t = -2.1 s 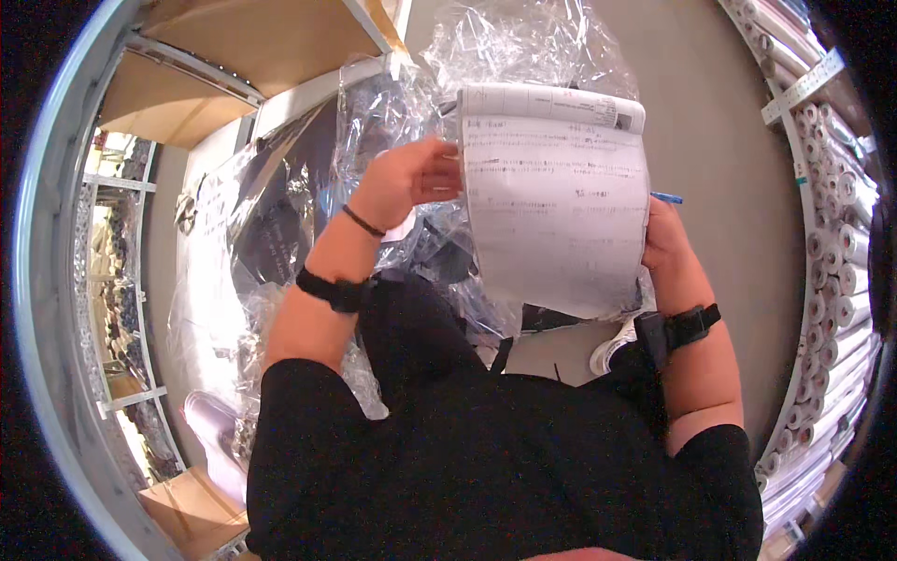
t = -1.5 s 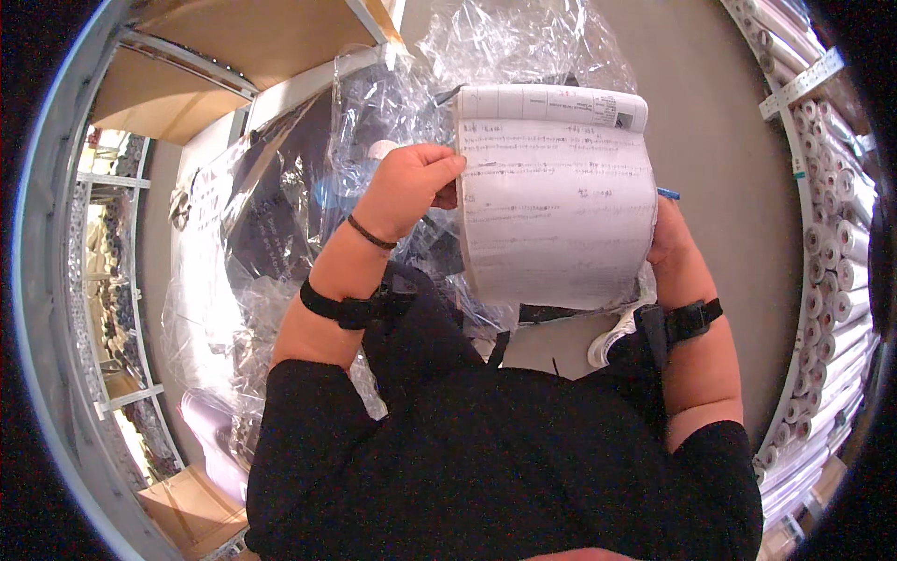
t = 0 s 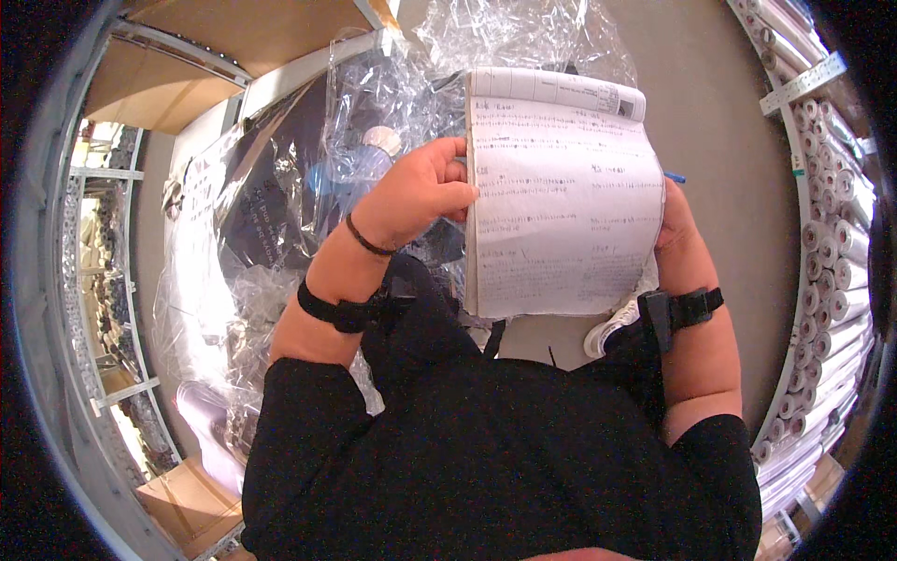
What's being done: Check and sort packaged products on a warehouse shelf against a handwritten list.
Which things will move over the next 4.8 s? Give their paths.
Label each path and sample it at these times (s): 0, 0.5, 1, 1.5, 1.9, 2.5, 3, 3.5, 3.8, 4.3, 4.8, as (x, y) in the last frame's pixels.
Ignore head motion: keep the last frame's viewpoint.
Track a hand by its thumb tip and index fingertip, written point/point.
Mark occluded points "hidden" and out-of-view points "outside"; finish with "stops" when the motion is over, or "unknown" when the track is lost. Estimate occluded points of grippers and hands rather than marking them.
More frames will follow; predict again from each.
blue pen: (673, 177) (670, 177) (671, 178) (676, 176) (678, 174) (676, 174) (676, 177) (673, 177) (670, 176) (667, 177) (662, 161)
left hand: (480, 194)/(493, 156) (470, 195)/(486, 160) (471, 197)/(485, 155) (482, 213)/(497, 152) (490, 228)/(507, 162) (477, 224)/(505, 161) (473, 229)/(496, 161) (469, 230)/(493, 167) (467, 230)/(488, 170) (466, 236)/(486, 176) (476, 227)/(491, 168)
right hand: (634, 165)/(607, 164) (631, 166)/(605, 164) (632, 166)/(605, 166) (637, 162)/(611, 159) (637, 160)/(611, 156) (640, 160)/(616, 155) (638, 161)/(612, 154) (635, 161)/(610, 156) (629, 160)/(609, 147) (626, 160)/(600, 158) (618, 149)/(591, 150)

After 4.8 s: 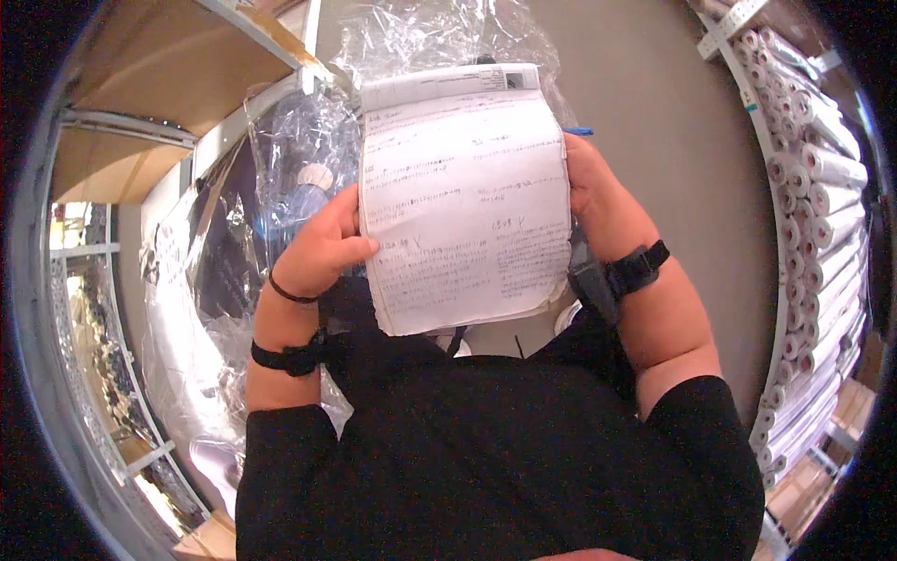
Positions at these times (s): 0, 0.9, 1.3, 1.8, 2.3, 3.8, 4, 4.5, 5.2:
stack of handwritten paper sheets: (465, 196) (448, 169) (456, 179) (446, 179) (438, 172) (462, 182) (460, 180) (463, 180) (458, 188)
blue pen: (576, 130) (510, 94) (496, 96) (490, 97) (486, 93) hidden (483, 85) stops
left hand: (382, 245)/(398, 184) (427, 253)/(399, 191) (460, 258)/(415, 213) (456, 265)/(413, 226) (459, 269)/(409, 221) (473, 275)/(418, 225) (473, 273)/(415, 224) (463, 274)/(412, 225) (438, 254)/(423, 239)
right hand: (527, 130)/(500, 140) (485, 111)/(463, 126) (475, 120)/(457, 138) (473, 121)/(451, 140) (464, 118)/(448, 137) (464, 107)/(447, 120) (461, 91)/(451, 92) (459, 83)/(444, 108) (455, 97)/(448, 113)

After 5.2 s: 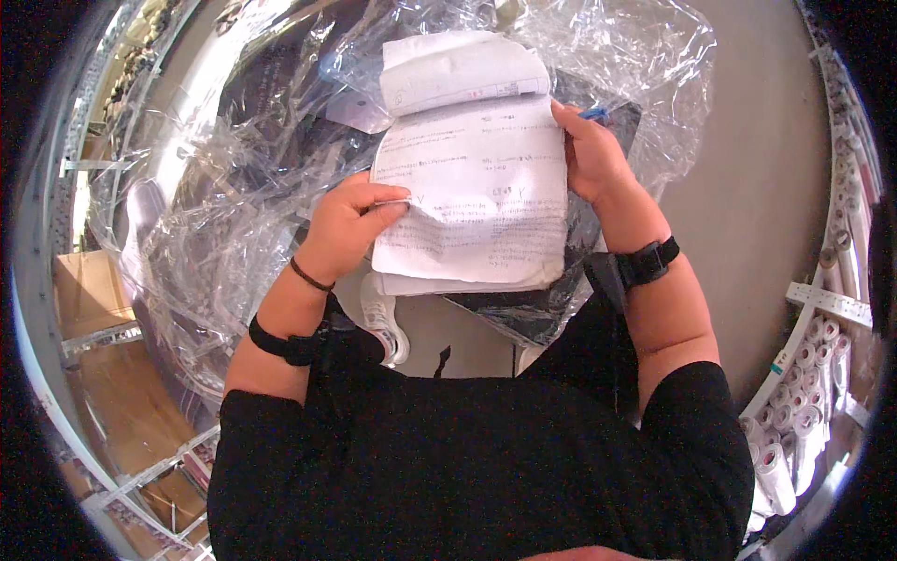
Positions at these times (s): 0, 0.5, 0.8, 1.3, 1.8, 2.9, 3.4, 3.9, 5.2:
stack of handwritten paper sheets: (472, 180) (445, 181) (436, 167) (438, 216) (443, 201) (497, 180) (497, 188) (494, 189) (495, 180)
blue pen: (591, 114) (561, 133) (571, 148) (575, 152) (581, 158) (627, 178) (629, 178) (631, 181) (640, 178)
left hand: (400, 217)/(403, 192) (342, 173)/(365, 163) (267, 146)/(303, 123) (249, 124)/(283, 101) (272, 111)/(302, 92) (421, 151)/(447, 129) (415, 165)/(446, 126) (411, 170)/(445, 125) (407, 187)/(449, 133)
right hand: (553, 104)/(534, 111) (531, 119)/(518, 117) (530, 156)/(514, 137) (547, 170)/(509, 142) (549, 170)/(513, 141) (586, 163)/(569, 150) (585, 164)/(572, 147) (587, 167)/(573, 145) (593, 155)/(571, 143)

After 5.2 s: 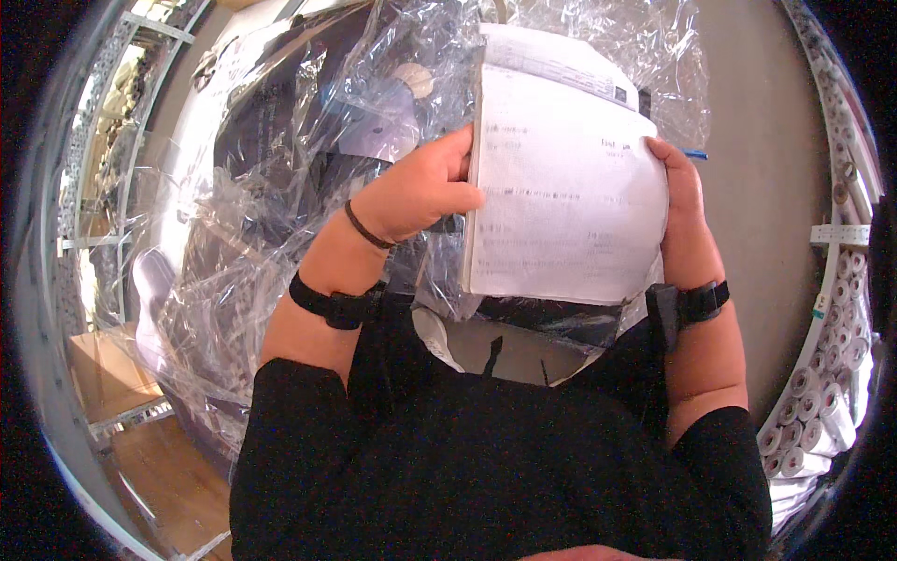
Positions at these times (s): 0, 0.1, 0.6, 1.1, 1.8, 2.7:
stack of handwritten paper sheets: (566, 180) (570, 175) (569, 176) (571, 175) (567, 173) (544, 142)
blue pen: (694, 154) (695, 152) (693, 152) (695, 150) (697, 149) (676, 165)
left hand: (490, 200)/(514, 135) (495, 206)/(518, 146) (495, 210)/(521, 151) (490, 211)/(523, 157) (487, 207)/(524, 153) (471, 133)/(481, 106)

